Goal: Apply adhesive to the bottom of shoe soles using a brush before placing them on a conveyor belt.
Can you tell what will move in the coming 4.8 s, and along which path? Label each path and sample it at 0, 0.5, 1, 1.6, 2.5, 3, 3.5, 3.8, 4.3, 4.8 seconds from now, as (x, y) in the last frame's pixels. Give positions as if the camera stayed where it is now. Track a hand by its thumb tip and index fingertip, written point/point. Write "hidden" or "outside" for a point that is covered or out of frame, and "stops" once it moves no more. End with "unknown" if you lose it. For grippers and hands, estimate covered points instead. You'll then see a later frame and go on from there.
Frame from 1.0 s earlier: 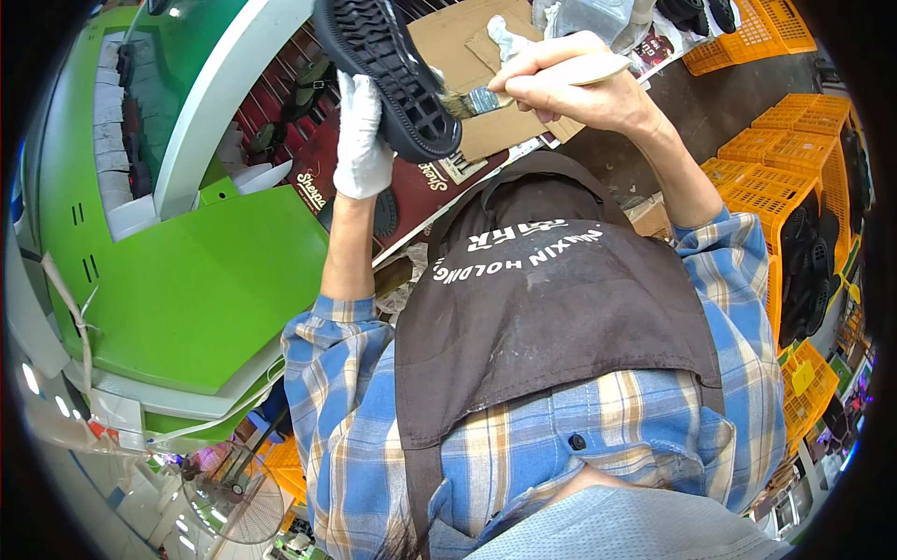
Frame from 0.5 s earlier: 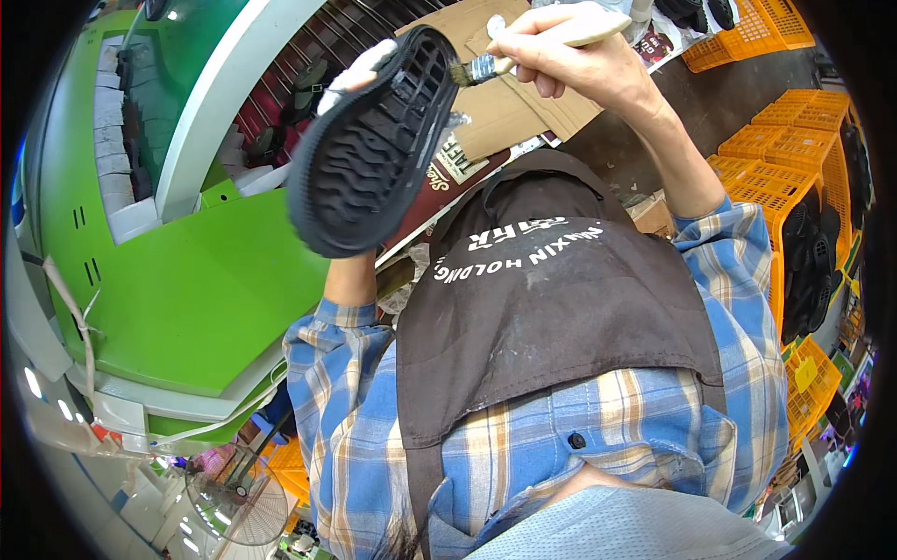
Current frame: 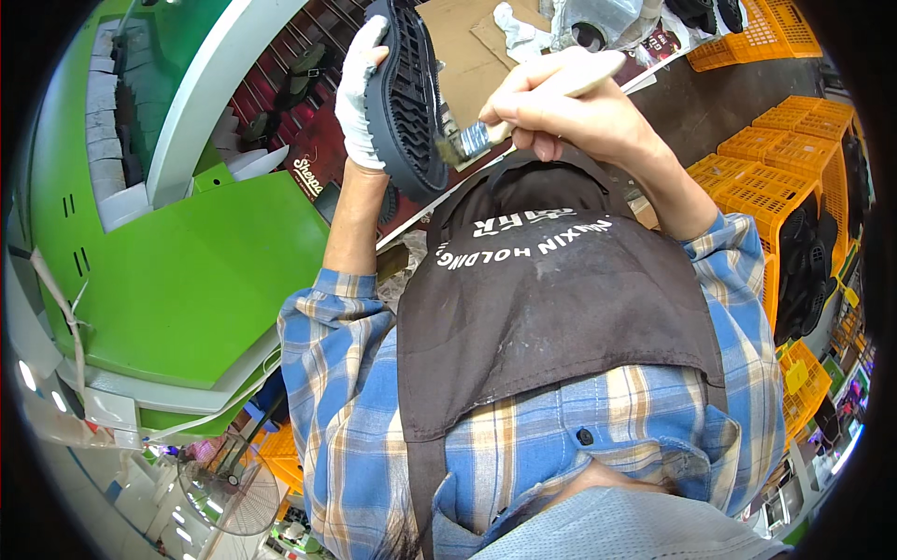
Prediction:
black rubber shoe sole: (408, 98) (430, 114) (424, 107) (116, 127) (129, 122) stops
black rubber shoe sole: (385, 206) (385, 206) (385, 206) (385, 206) (317, 134) (392, 135) (378, 107) (427, 69) (502, 86) (483, 107)
paintbrush with pale handle: (530, 108) (547, 78) (494, 137) (517, 55) (638, 56) (607, 49) (637, 76) (650, 70) (556, 70) (519, 118)
left hand: (406, 81)/(384, 55) (381, 99)/(433, 90) (382, 103)/(427, 88) (109, 159)/(125, 110) (341, 140)/(306, 135) (384, 164)/(398, 160) (415, 153)/(411, 109) (385, 100)/(457, 84) (433, 98)/(507, 98) (397, 60)/(478, 69)
right hand: (505, 105)/(494, 118) (547, 101)/(521, 83) (479, 131)/(462, 120) (522, 59)/(496, 52) (628, 48)/(619, 40) (590, 43)/(595, 42) (629, 66)/(625, 64) (665, 66)/(643, 55) (546, 61)/(527, 56) (514, 124)/(493, 120)

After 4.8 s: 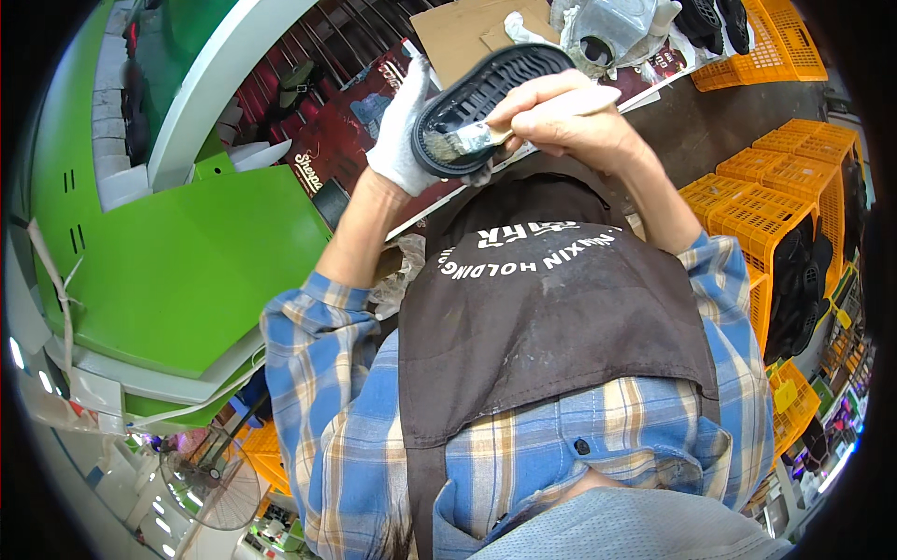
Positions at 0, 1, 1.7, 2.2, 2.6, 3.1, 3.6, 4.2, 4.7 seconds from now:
black rubber shoe sole: (488, 106) (423, 79) (509, 124) (482, 124) (495, 103) (410, 56) (440, 118) (424, 75) (451, 129)
paintbrush with pale handle: (521, 122) (553, 77) (534, 70) (572, 51) (574, 63) (578, 89) (567, 75) (586, 45) (561, 62)
left hand: (403, 58)/(482, 72) (503, 72)/(471, 43) (533, 187)/(535, 119) (408, 87)/(464, 89) (461, 103)/(466, 66) (435, 94)/(414, 37) (445, 96)/(419, 56) (426, 90)/(410, 51) (406, 116)/(447, 97)
right hand: (516, 127)/(496, 122) (542, 64)/(525, 57) (525, 85)/(512, 85) (561, 76)/(539, 61) (552, 59)/(542, 59) (558, 90)/(541, 84) (538, 70)/(522, 74) (599, 42)/(570, 36) (548, 64)/(537, 56)

